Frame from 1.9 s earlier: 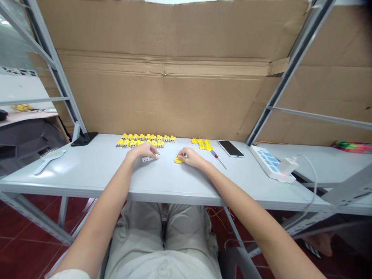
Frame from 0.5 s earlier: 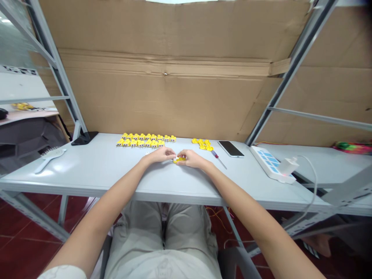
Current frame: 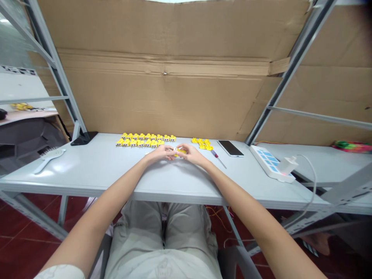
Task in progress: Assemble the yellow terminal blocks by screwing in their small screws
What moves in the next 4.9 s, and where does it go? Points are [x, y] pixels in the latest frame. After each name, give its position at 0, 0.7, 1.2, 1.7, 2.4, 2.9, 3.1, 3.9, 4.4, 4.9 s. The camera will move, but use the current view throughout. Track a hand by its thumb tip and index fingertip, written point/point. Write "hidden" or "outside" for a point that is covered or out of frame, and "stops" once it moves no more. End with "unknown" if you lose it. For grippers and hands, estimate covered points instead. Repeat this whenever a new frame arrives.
yellow plastic housing: [180, 153] [179, 155] [179, 156] [178, 156] [178, 156] [182, 153] [181, 153] [184, 160] stops
small white insert block: [176, 151] [176, 151] [176, 151] [176, 151] [176, 152] [177, 150] [177, 150] [178, 159] stops
left hand: [179, 153]/[177, 154] [180, 154]/[177, 155] [179, 154]/[177, 155] [179, 154]/[177, 155] [179, 154]/[176, 155] [180, 155]/[178, 149] [179, 156]/[178, 149] [182, 163]/[182, 158] stops
right hand: [176, 154]/[176, 150] [176, 153]/[175, 151] [176, 153]/[176, 150] [176, 153]/[176, 151] [176, 153]/[176, 151] [178, 151]/[177, 149] [180, 149]/[180, 147] [192, 149]/[190, 150] [192, 151]/[189, 153] [186, 152]/[185, 154]

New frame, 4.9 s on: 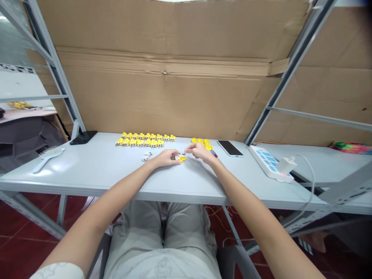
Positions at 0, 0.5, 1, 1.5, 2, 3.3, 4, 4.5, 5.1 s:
purple and red screwdriver: [216, 156] [216, 156] [216, 156] [216, 156] hidden [195, 141] stops
right hand: [186, 151]/[184, 153] [184, 158]/[182, 159] [184, 158]/[183, 159] [184, 158]/[183, 159] [199, 148]/[198, 148] [194, 139]/[201, 131] stops

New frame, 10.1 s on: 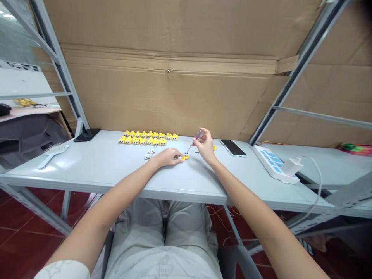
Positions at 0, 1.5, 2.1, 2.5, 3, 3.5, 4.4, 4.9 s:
right hand: [193, 138]/[200, 128] [192, 136]/[192, 130] stops

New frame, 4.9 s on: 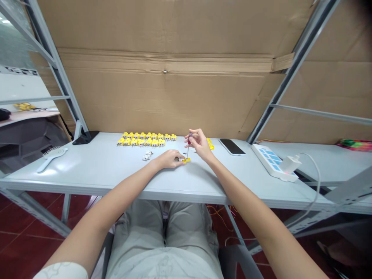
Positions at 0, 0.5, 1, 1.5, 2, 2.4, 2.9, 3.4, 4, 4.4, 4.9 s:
purple and red screwdriver: [189, 143] [191, 143] [190, 143] [190, 143] [191, 144] [195, 139] [194, 141] [194, 141] [194, 140] [193, 140] [192, 141]
right hand: [188, 137]/[190, 133] [188, 137]/[194, 134] [188, 137]/[192, 134] [190, 136]/[193, 134] [190, 137]/[195, 134] [195, 134]/[202, 131] [193, 137]/[199, 134] [194, 137]/[199, 134] [195, 135]/[201, 133] [194, 135]/[201, 132] [191, 136]/[198, 133]

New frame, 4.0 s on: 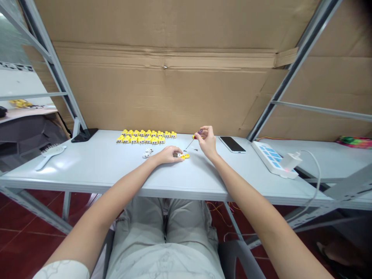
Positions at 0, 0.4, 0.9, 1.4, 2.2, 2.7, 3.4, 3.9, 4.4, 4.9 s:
right hand: [195, 133]/[201, 130] [194, 132]/[201, 129] [191, 134]/[199, 130] [191, 134]/[198, 131] [190, 135]/[195, 131] [187, 136]/[187, 130] [188, 135]/[192, 130] stops

